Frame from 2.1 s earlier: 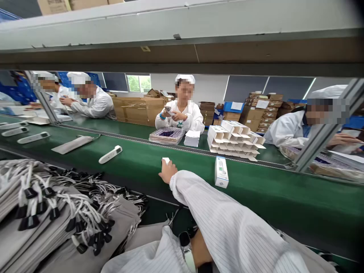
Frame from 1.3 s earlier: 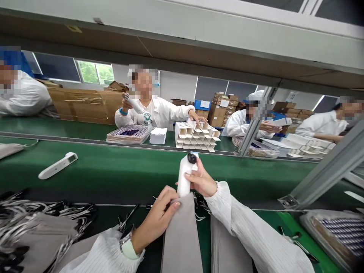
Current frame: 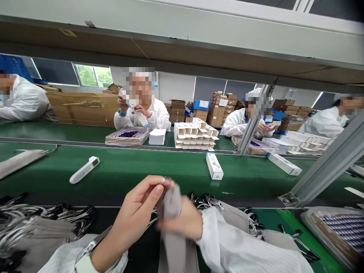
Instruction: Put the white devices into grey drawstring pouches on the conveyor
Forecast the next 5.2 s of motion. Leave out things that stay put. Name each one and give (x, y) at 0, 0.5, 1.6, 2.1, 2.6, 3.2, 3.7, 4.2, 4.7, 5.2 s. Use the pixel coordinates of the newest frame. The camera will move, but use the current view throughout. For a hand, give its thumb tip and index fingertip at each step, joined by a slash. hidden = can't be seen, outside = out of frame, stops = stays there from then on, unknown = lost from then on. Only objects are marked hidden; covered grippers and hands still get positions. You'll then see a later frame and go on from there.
white handheld device: (85, 170) (85, 170) (85, 170) (85, 170) (93, 173) (172, 178) hidden hidden hidden hidden
grey drawstring pouch: (173, 224) (196, 175) (206, 179) stops
grey drawstring pouch: hidden (175, 242) (176, 250) (171, 249) (165, 248) (178, 240) (165, 239) (176, 239) (209, 167) (205, 174)
left hand: (159, 184)/(165, 184) (176, 211)/(180, 201) (179, 213)/(168, 221) unknown
right hand: (158, 221)/(161, 212) (198, 176)/(203, 169) (187, 232)/(190, 229) (127, 187)/(130, 186) (133, 169)/(136, 171) (181, 178)/(183, 161) (179, 181)/(180, 187) (187, 176)/(182, 180) (208, 157)/(221, 154) (207, 175)/(211, 168)

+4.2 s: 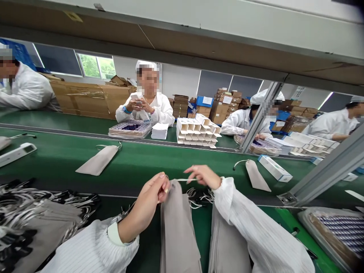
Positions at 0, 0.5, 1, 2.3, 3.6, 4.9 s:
grey drawstring pouch: (180, 226) (211, 162) (206, 169) (254, 176) stops
left hand: (167, 174)/(163, 190) (177, 192)/(179, 189) (180, 208)/(187, 194) (179, 199)/(166, 207) (179, 200)/(166, 206) (179, 204)/(183, 202)
right hand: (189, 169)/(184, 173) (211, 153)/(223, 150) (208, 170)/(212, 164) (179, 208)/(182, 205) (178, 208)/(180, 205) (129, 181)/(130, 175)

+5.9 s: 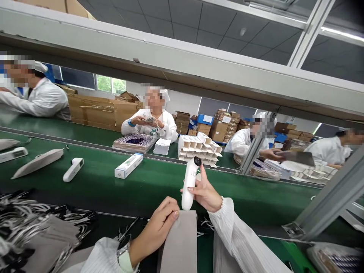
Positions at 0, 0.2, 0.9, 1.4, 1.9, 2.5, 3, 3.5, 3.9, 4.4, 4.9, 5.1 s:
white handheld device: (191, 184) (186, 192) hidden hidden hidden hidden hidden hidden hidden hidden hidden hidden
white handheld device: (73, 169) (73, 169) (73, 169) (73, 169) (73, 169) (73, 169) (73, 169) (132, 176) (180, 190) hidden hidden hidden
grey drawstring pouch: (181, 243) (179, 249) (198, 240) (189, 237) (202, 189) (260, 202) stops
grey drawstring pouch: hidden hidden hidden hidden (169, 267) (168, 262) (165, 262) (160, 266) (170, 261) (146, 262) (167, 263) outside
left hand: (178, 211)/(180, 220) (177, 211)/(179, 220) (183, 227)/(170, 253) (181, 210)/(185, 222) (170, 229)/(175, 226) (165, 238)/(166, 230) (173, 230)/(171, 229) (172, 229)/(174, 225) (178, 226)/(174, 228) (174, 206)/(173, 208) (176, 213)/(169, 239) (175, 207)/(178, 228)
right hand: (189, 189)/(200, 163) (188, 192)/(192, 173) (212, 178)/(209, 183) (183, 209)/(184, 197) (201, 191)/(203, 183) (173, 236)/(174, 224) (157, 199)/(156, 197) (141, 182)/(145, 170) (187, 193)/(200, 167) (176, 205)/(174, 214) (191, 192)/(184, 198) (162, 253)/(158, 230)

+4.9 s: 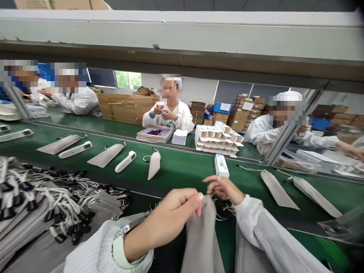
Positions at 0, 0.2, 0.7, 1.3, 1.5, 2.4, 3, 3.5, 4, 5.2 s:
white handheld device: (126, 162) (126, 162) (126, 162) (126, 162) (126, 162) (158, 170) (203, 181) hidden hidden hidden
grey drawstring pouch: (200, 237) (197, 242) (218, 175) (357, 201) stops
grey drawstring pouch: hidden hidden (198, 244) (200, 248) (200, 246) (194, 238) (198, 230) (179, 230) (197, 231) (223, 183)
left hand: (202, 196)/(196, 218) (201, 192)/(204, 210) (196, 211)/(198, 208) (197, 212)/(189, 214) (202, 207)/(192, 212) (197, 218)/(199, 217) (197, 190)/(193, 196) (194, 187)/(189, 189) (195, 181)/(196, 199) (199, 202)/(188, 206)
right hand: (212, 180)/(205, 185) (189, 229)/(184, 210) (215, 183)/(220, 178) (202, 217)/(205, 213) (203, 215)/(209, 214) (159, 170)/(163, 169) (201, 182)/(198, 178) (206, 175)/(203, 181) (199, 218)/(185, 194) (201, 219)/(203, 218)

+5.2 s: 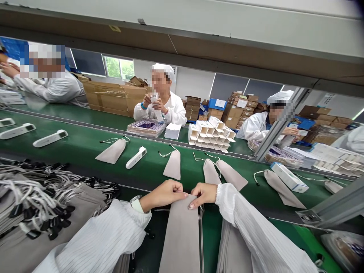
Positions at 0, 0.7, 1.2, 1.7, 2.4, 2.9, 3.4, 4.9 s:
white handheld device: (136, 158) (145, 159) (192, 157) hidden hidden hidden hidden hidden
grey drawstring pouch: (182, 235) (179, 229) (178, 225) (186, 223) (202, 228) (208, 173) hidden (256, 184)
grey drawstring pouch: hidden hidden hidden hidden hidden (181, 250) (181, 250) (181, 229)
right hand: (190, 210)/(192, 209) (138, 157)/(148, 153) (189, 161)/(193, 148) (191, 175)/(188, 185) (214, 161)/(208, 167) (202, 169)/(206, 160) unknown

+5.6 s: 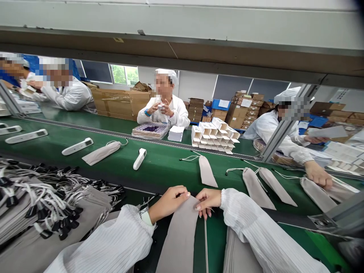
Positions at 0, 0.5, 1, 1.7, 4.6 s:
white handheld device: (139, 159) (139, 159) (153, 163) hidden hidden
grey drawstring pouch: (179, 235) (184, 232) (182, 230) (177, 223) (259, 183)
left hand: (190, 193)/(185, 202) (192, 207)/(198, 199) (192, 199)/(194, 203) (187, 183)/(187, 190) (223, 214)/(215, 218)
right hand: (197, 209)/(195, 211) (142, 177)/(152, 172) (155, 163)/(158, 162) (193, 184)/(190, 193) (194, 200)/(198, 199)

